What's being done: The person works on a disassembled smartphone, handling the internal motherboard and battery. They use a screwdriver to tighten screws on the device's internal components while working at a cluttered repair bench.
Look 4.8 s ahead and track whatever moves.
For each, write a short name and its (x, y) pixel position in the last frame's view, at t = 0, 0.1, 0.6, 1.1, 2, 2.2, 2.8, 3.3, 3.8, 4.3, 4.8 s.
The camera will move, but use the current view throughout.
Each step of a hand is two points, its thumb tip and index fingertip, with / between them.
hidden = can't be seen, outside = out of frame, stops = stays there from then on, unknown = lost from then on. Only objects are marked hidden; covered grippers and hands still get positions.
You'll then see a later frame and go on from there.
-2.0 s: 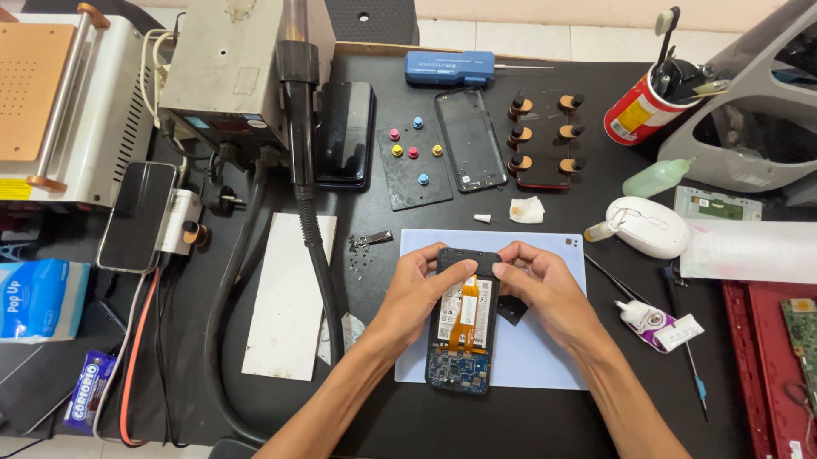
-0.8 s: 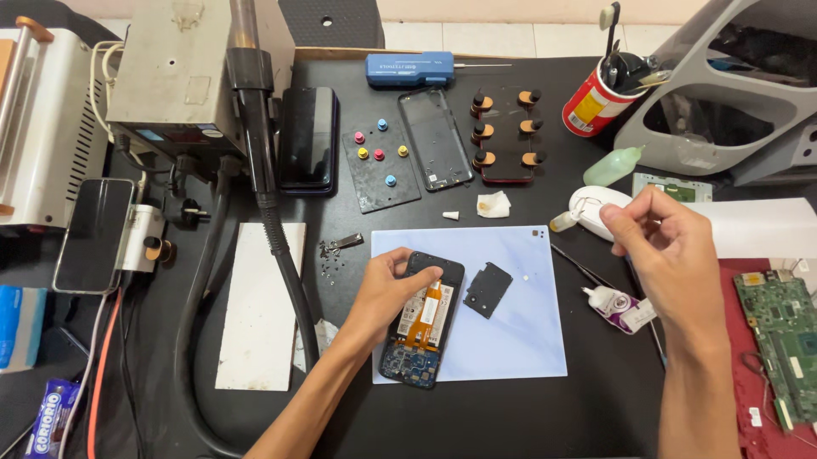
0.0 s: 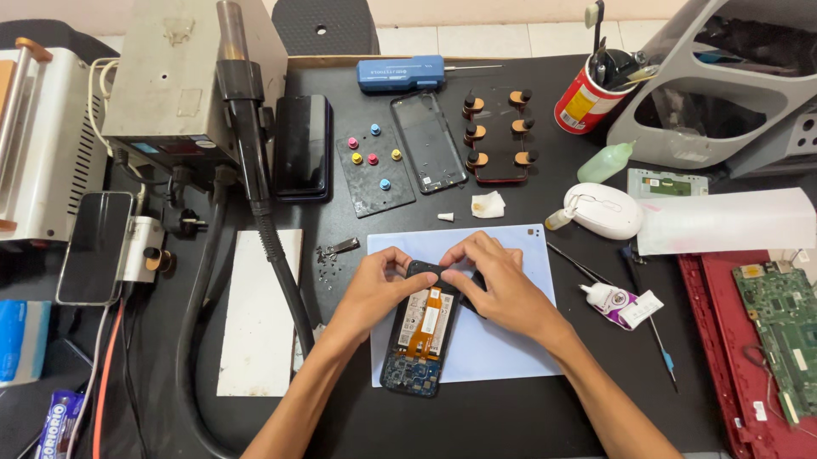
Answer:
black precision screwdriver: hidden hidden hidden hidden hidden hidden (494, 151) (481, 192) (466, 228) stops
black phone back cover: (428, 142) (428, 142) (428, 142) (428, 142) (428, 142) (428, 142) (427, 163) stops
left hand: (432, 278)/(417, 275) (432, 279)/(414, 276) (420, 267)/(403, 240) (428, 259)/(425, 262) (441, 238)/(436, 237) (441, 206)/(434, 185) (418, 235)/(419, 208) (405, 258)/(404, 248) (420, 266)/(418, 245) (413, 255)/(416, 258) (412, 253)/(416, 259)
right hand: (445, 282)/(448, 268) (442, 285)/(446, 271) (436, 286)/(445, 263) (509, 199)/(524, 198) (640, 35)/(643, 37) (652, 29)/(666, 10) (516, 143)/(529, 124) (494, 189)/(512, 171) (493, 215)/(508, 195) (489, 221)/(507, 204) (491, 226)/(509, 209)

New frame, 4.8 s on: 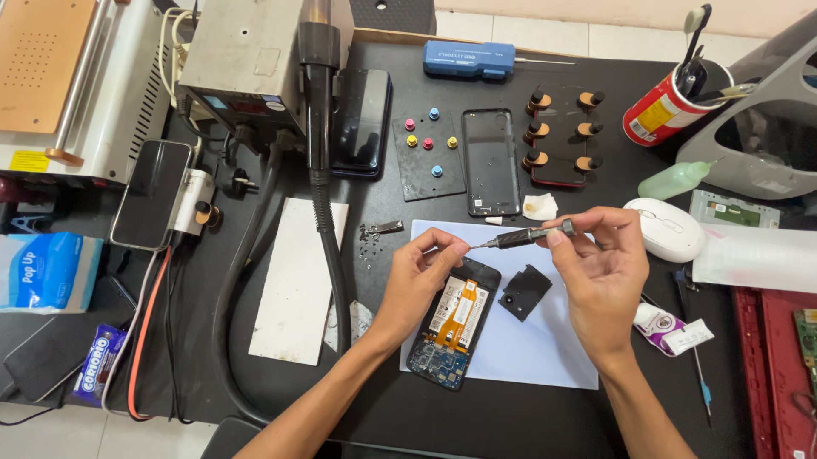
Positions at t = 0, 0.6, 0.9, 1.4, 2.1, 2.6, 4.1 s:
black precision screwdriver: (522, 237) (522, 239) (518, 240) (538, 252) (518, 264) (513, 261) (510, 265)
left hand: (462, 251)/(464, 257) (465, 255)/(463, 263) (466, 256)/(466, 264) (473, 267)/(473, 246) (477, 315)/(486, 276) (476, 318)/(484, 277) (478, 311)/(485, 278)
right hand: (554, 236)/(579, 221) (553, 235)/(576, 221) (536, 244)/(568, 224) (558, 253)/(581, 240) (526, 271)/(539, 260) (520, 266)/(532, 257) (513, 287)/(530, 264)

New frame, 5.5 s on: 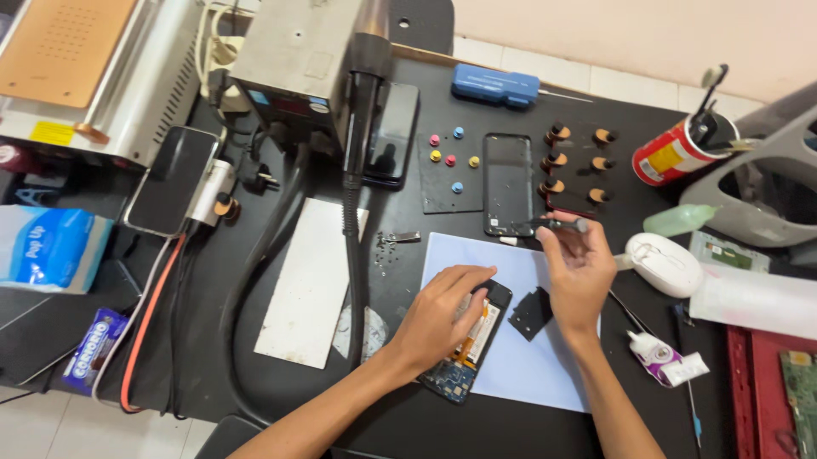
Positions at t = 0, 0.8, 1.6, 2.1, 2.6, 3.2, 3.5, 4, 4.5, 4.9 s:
black precision screwdriver: (551, 224) (528, 261) (528, 266) (527, 280) (520, 288) (510, 275) (504, 284) (510, 277) (509, 274) (503, 272)
left hand: (481, 298)/(489, 273) (474, 279)/(472, 272) (477, 284)/(475, 277) (479, 291)/(475, 283) (482, 293)/(477, 287) (468, 309)/(478, 293) (468, 308)/(478, 291) (463, 315)/(480, 290) (474, 318)/(483, 293) (473, 321)/(482, 291)
right hand: (543, 233)/(557, 215) (527, 274)/(536, 253) (522, 284)/(531, 259) (517, 293)/(525, 271) (504, 299)/(522, 281) (510, 289)/(535, 267) (486, 296)/(523, 272) (500, 279)/(522, 273) (497, 276)/(517, 272) (506, 283)/(512, 273)

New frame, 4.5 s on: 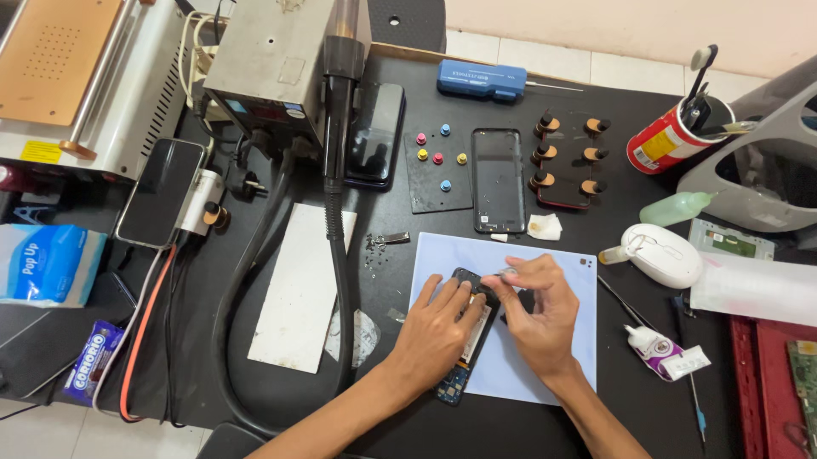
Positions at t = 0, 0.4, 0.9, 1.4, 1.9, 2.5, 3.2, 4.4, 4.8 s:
black precision screwdriver: (502, 277) (496, 274) (497, 273) (505, 282) (602, 239) (676, 240) (612, 263) (554, 297) (552, 297)
left hand: (470, 322)/(477, 296) (469, 324)/(477, 294) (469, 324)/(478, 294) (467, 329)/(481, 301) (505, 248)/(504, 228) (499, 190)/(504, 185) (494, 257)/(487, 258) (488, 296)/(488, 308) (492, 303)/(491, 313)
right hand: (490, 279)/(509, 275) (500, 286)/(504, 275) (489, 290)/(507, 278) (497, 286)/(508, 282) (604, 243)/(635, 231) (681, 241)/(721, 227) (625, 263)/(660, 243) (579, 307)/(620, 295) (572, 302)/(620, 296)

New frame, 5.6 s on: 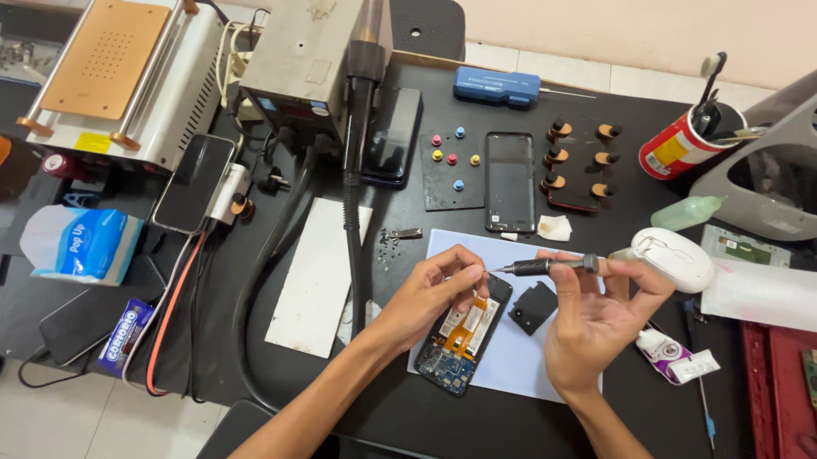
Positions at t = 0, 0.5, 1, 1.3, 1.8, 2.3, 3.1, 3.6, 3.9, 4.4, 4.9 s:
black precision screwdriver: (544, 266) (495, 248) (481, 250) (479, 249) (477, 249) (474, 246) (476, 249) (477, 248) (481, 252) (477, 253) (474, 251)
left hand: (478, 271)/(483, 280) (461, 288)/(451, 259) (467, 305)/(464, 277) stops
right hand: (559, 273)/(613, 269) (506, 252)/(518, 239) (494, 253)/(498, 243) (491, 254)/(495, 244) (486, 255)/(494, 241) (480, 249)/(486, 236) (479, 243)/(489, 233) (483, 245)/(492, 237) (476, 249)/(487, 240) (473, 249)/(484, 242) (475, 248)/(478, 241)

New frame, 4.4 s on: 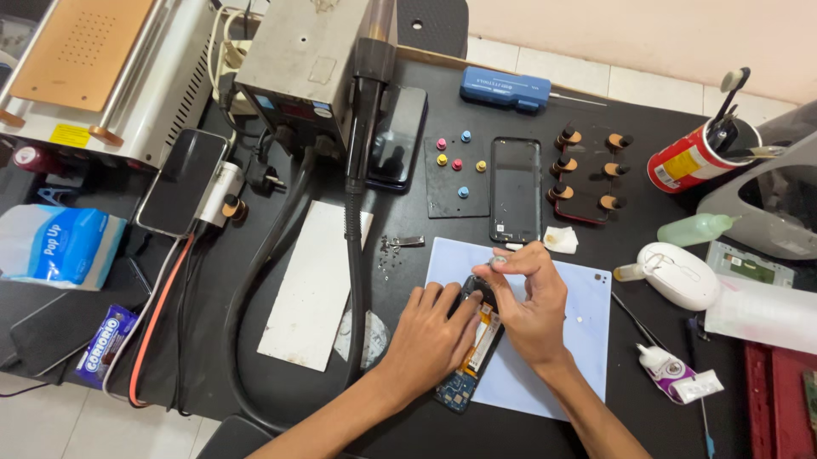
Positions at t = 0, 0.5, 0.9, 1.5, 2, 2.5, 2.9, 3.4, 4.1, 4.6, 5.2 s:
opened smartphone with exposed battery: (468, 344) (465, 342) (460, 340) (466, 327) (463, 330) (466, 332) (466, 332) (475, 330) stops
black precision screwdriver: (489, 272) (486, 269) (557, 212) (540, 192) (536, 193) (514, 271) (518, 284) (531, 292) (523, 281) stops
left hand: (475, 323)/(475, 293) (475, 325)/(475, 296) (481, 329)/(475, 295) (490, 354)/(496, 293) (467, 304)/(451, 307) (469, 302)/(459, 282) (463, 300)/(464, 299) (495, 343)/(492, 299) (505, 350)/(505, 310) stops
right hand: (484, 266)/(498, 261) (486, 265)/(491, 259) (560, 217)/(589, 209) (550, 187)/(577, 181) (548, 187)/(574, 183) (542, 271)/(573, 259) (541, 290)/(572, 279) (546, 303)/(562, 292) (535, 290)/(539, 281) (519, 283)/(533, 271) (515, 282)/(537, 273)

